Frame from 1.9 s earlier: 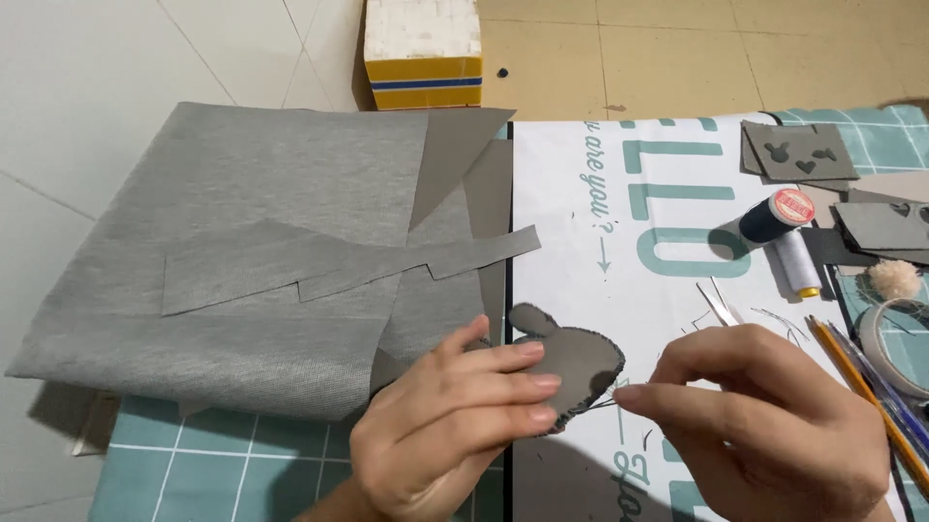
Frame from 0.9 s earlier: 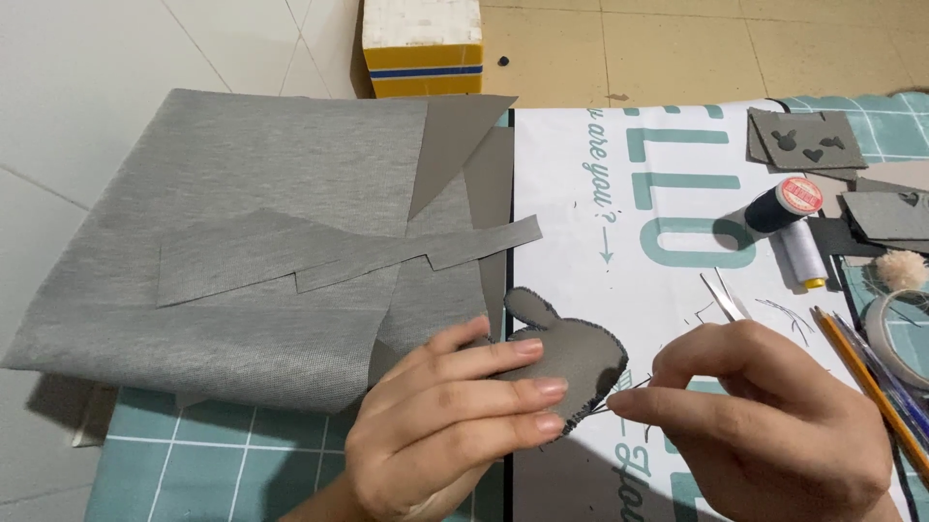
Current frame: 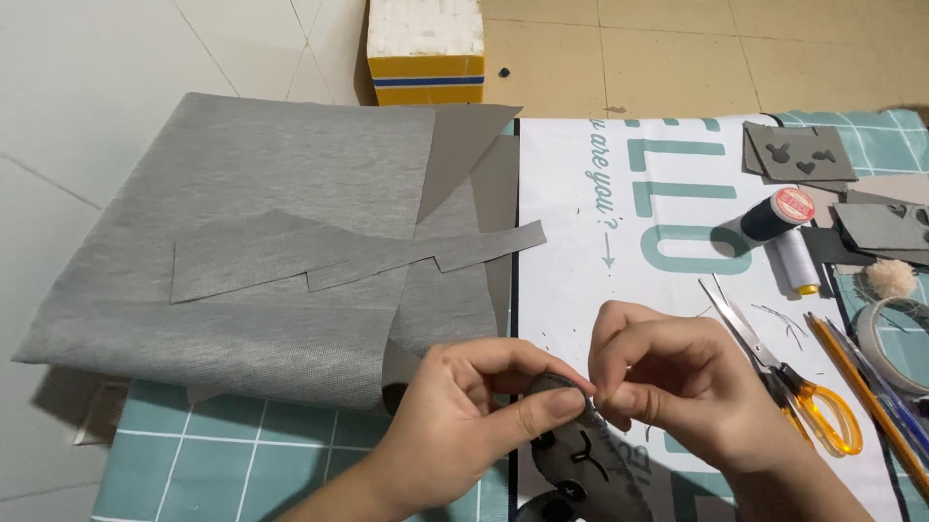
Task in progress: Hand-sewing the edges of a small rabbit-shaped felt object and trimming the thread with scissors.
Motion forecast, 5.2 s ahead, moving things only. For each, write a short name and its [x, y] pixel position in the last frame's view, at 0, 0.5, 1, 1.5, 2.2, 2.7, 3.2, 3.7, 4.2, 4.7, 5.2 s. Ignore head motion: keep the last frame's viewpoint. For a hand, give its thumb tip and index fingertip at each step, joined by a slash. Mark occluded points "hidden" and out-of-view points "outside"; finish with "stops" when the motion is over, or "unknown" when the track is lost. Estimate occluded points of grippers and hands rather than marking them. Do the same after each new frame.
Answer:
gray felt rabbit: [578, 461] [580, 454] [579, 451] [571, 426] [606, 470] [606, 473] [604, 475] [604, 477] [592, 404] [592, 369] [587, 364]
sewing needle with dark thread: [597, 412] [585, 386] [580, 380] [576, 367] [619, 353] [641, 342] [685, 313] [769, 299] [712, 278] [655, 384] [612, 414]
left hand: [578, 398]/[586, 389] [565, 380]/[562, 377] [567, 377]/[559, 378] [560, 368]/[556, 369] [595, 412]/[620, 414] [597, 421]/[605, 412] [601, 431]/[617, 424] [605, 437]/[622, 426] [571, 374]/[572, 360] [571, 407]/[561, 387] [540, 420]/[570, 429]
right hand: [605, 395]/[606, 402] [592, 392]/[593, 392] [577, 384]/[599, 356] [586, 361]/[583, 368] [633, 328]/[634, 342] [653, 334]/[650, 346] [690, 305]/[694, 315] [776, 276]/[779, 295] [723, 297]/[708, 261] [679, 368]/[684, 350] [647, 380]/[630, 402]

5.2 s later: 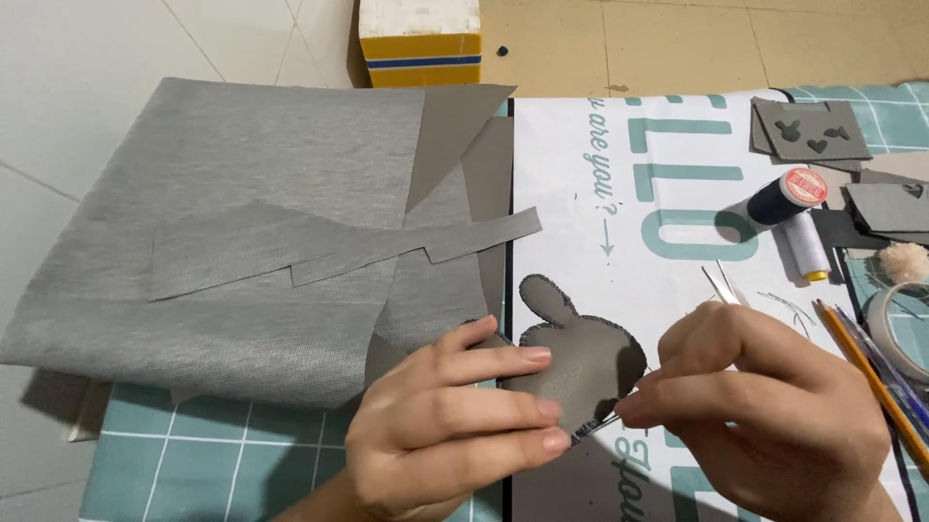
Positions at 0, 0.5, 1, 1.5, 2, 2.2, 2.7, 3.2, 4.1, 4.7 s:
gray felt rabbit: [578, 368] [580, 371] [575, 375] [586, 435] [584, 480] [586, 483] [574, 469] [578, 441] [574, 446] [603, 484]
sewing needle with dark thread: [607, 419] [603, 422] [601, 419] [605, 412] [596, 417] [592, 420] [578, 389] [567, 373] [640, 360] [718, 281]
left hand: [526, 431]/[560, 438] [524, 435]/[561, 441] [530, 425]/[563, 429] [569, 415]/[576, 401] [574, 415]/[570, 406] [577, 416]/[570, 407] [555, 383]/[552, 387] [556, 367]/[547, 379] [565, 384]/[550, 389] [594, 420]/[585, 421]
right hand: [644, 383]/[625, 406] [657, 378]/[624, 402] [661, 368]/[620, 406] [651, 360]/[627, 402] [602, 401]/[607, 418] [592, 406]/[604, 423] [589, 382]/[573, 329] [601, 365]/[582, 347] [662, 355]/[663, 389] [735, 286]/[739, 316]

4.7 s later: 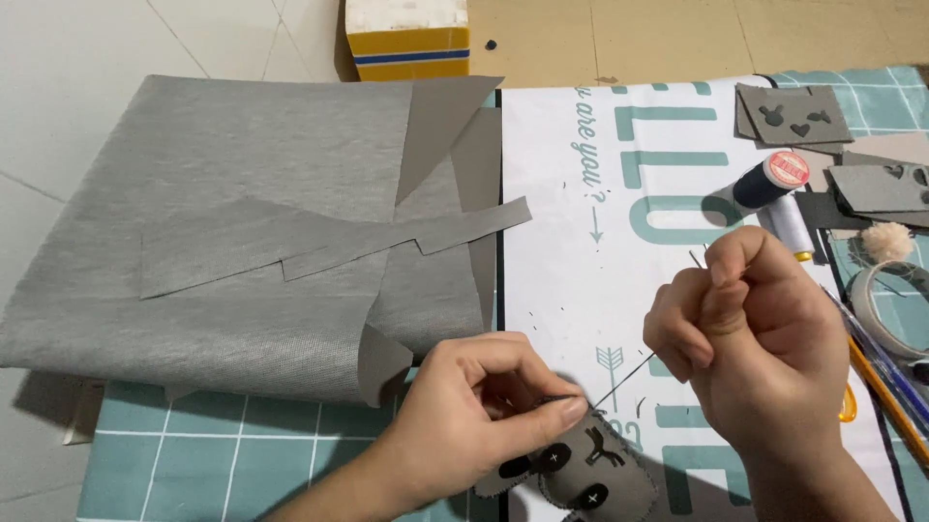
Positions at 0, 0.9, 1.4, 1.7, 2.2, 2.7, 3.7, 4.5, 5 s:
gray felt rabbit: [592, 467] [589, 456] [582, 361] [575, 347] [567, 344] [567, 345] [564, 347] [564, 415] [568, 466]
sewing needle with dark thread: [700, 264] [757, 241] [785, 279] [632, 381] [615, 405] [597, 408] [592, 406] [588, 393] [585, 408]
left hand: [583, 405]/[573, 406] [577, 408]/[580, 383] [554, 366]/[559, 345] [531, 390]/[551, 392] [533, 403]/[549, 411] [539, 404]/[553, 413] [536, 396]/[553, 408] [550, 386]/[560, 376] [561, 408]/[559, 395]
right hand: [715, 269]/[720, 298] [768, 238]/[747, 241] [771, 294]/[746, 290] [674, 370]/[668, 358] [646, 361]/[634, 379] [638, 370]/[616, 390] [631, 363]/[611, 386] [626, 353]/[606, 378] [588, 387]/[597, 397]

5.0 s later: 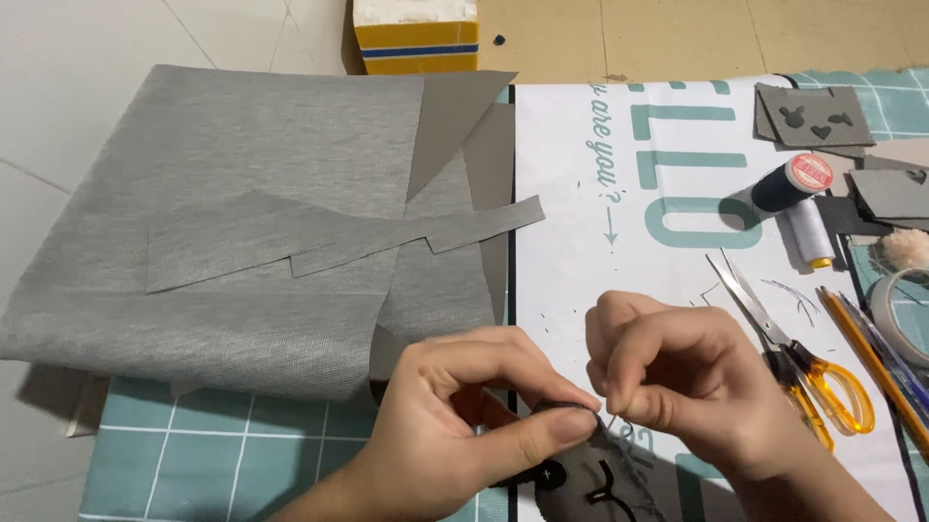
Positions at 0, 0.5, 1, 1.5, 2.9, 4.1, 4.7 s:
gray felt rabbit: [592, 481] [565, 481] [589, 371] [568, 369] [578, 475] [562, 459] [579, 439]
sewing needle with dark thread: [610, 421] [595, 420] [750, 351] [638, 447] [604, 446] [578, 385] [571, 367]
left hand: [584, 420]/[582, 407] [573, 413]/[575, 407] [546, 419]/[569, 408] [569, 446]/[562, 439] [585, 440]/[579, 421] [558, 390]/[544, 391] [551, 363]/[541, 369]
right hand: [613, 399]/[622, 410] [595, 400]/[605, 410] [757, 339]/[755, 345] [675, 413]/[641, 426] [636, 420]/[614, 435] [589, 384]/[574, 378] [580, 366]/[568, 368]

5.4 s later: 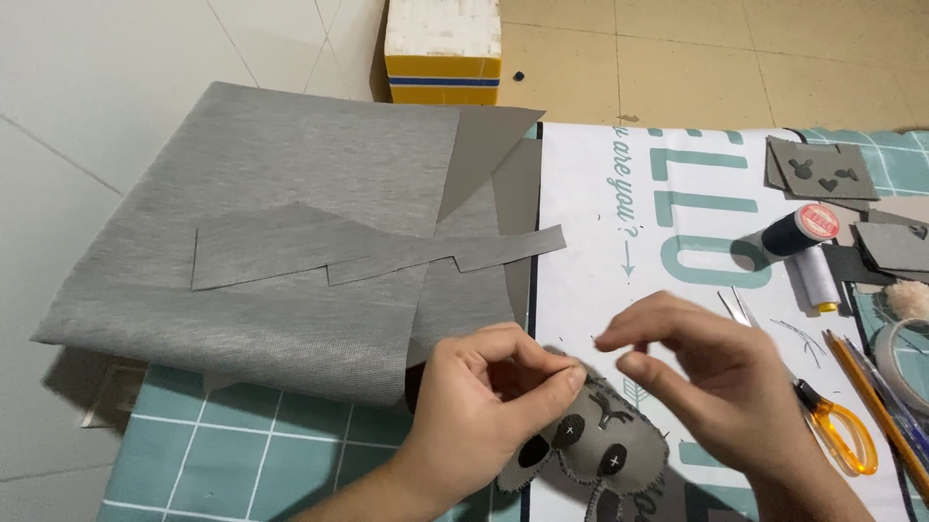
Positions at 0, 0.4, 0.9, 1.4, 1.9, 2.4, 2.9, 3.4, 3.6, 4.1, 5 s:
gray felt rabbit: [598, 435] [595, 438] [601, 451] [599, 430] [594, 449] [591, 433] [601, 439] [585, 453] [600, 440] [594, 448] [608, 458]
sewing needle with dark thread: [586, 371] [595, 386] [594, 395] [592, 365] [590, 383] [600, 372] [595, 376] [589, 396] [606, 365] [585, 390] [641, 359]
left hand: [581, 375]/[577, 379] [584, 379]/[566, 392] [592, 387]/[574, 397] [582, 371]/[578, 364] [585, 382]/[579, 383] [583, 373]/[577, 377] [589, 381]/[596, 379] [582, 389]/[590, 396] [589, 378]/[592, 378] [586, 389]/[579, 388] [599, 402]/[609, 401]
right hand: [622, 358]/[603, 346] [613, 371]/[615, 396] [618, 380]/[618, 400] [601, 361]/[599, 362] [608, 360]/[617, 398] [617, 352]/[630, 373] [609, 368]/[617, 384] [614, 361]/[622, 399] [619, 344]/[633, 347] [607, 381]/[613, 401] [664, 349]/[679, 356]

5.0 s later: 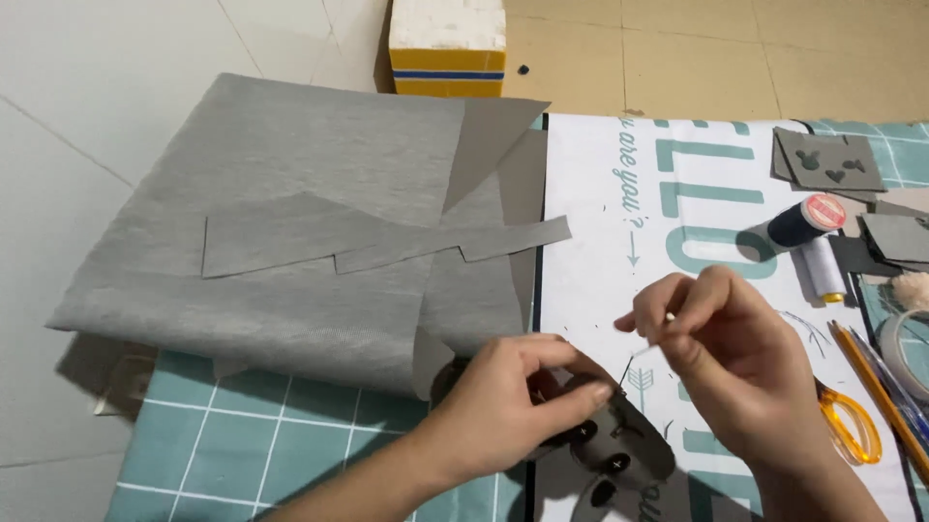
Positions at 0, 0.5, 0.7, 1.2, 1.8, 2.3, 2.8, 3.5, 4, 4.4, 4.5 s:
gray felt rabbit: [614, 444] [639, 474] [644, 487] [632, 483] [625, 441] [613, 429] [610, 420] [620, 431] [618, 440] [613, 438] [610, 438]
sewing needle with dark thread: [647, 347] [691, 289] [704, 294] [741, 298] [713, 260] [712, 257] [662, 298] [606, 359] [600, 357] [592, 352] [591, 347]
orange-handled scissors: [827, 403] [827, 403] [827, 403] [827, 403] [827, 403] [827, 403] [827, 403] [827, 403] [827, 403] [850, 412] [863, 420]
left hand: [606, 389]/[615, 389] [628, 428]/[645, 420] [639, 444]/[653, 444] [630, 446]/[634, 439] [618, 404]/[626, 403] [610, 398]/[606, 388] [592, 379]/[605, 366] [602, 366]/[598, 364] [598, 357]/[590, 353] [592, 347]/[589, 347] [587, 342]/[587, 343]
right hand: [671, 336]/[685, 343] [666, 326]/[703, 306] [695, 292]/[711, 306] [745, 294]/[754, 311] [713, 260]/[713, 265] [714, 251]/[704, 272] [668, 293]/[646, 300] [684, 356]/[663, 340] [808, 471]/[874, 466] [817, 447]/[853, 450] [821, 452]/[863, 474]

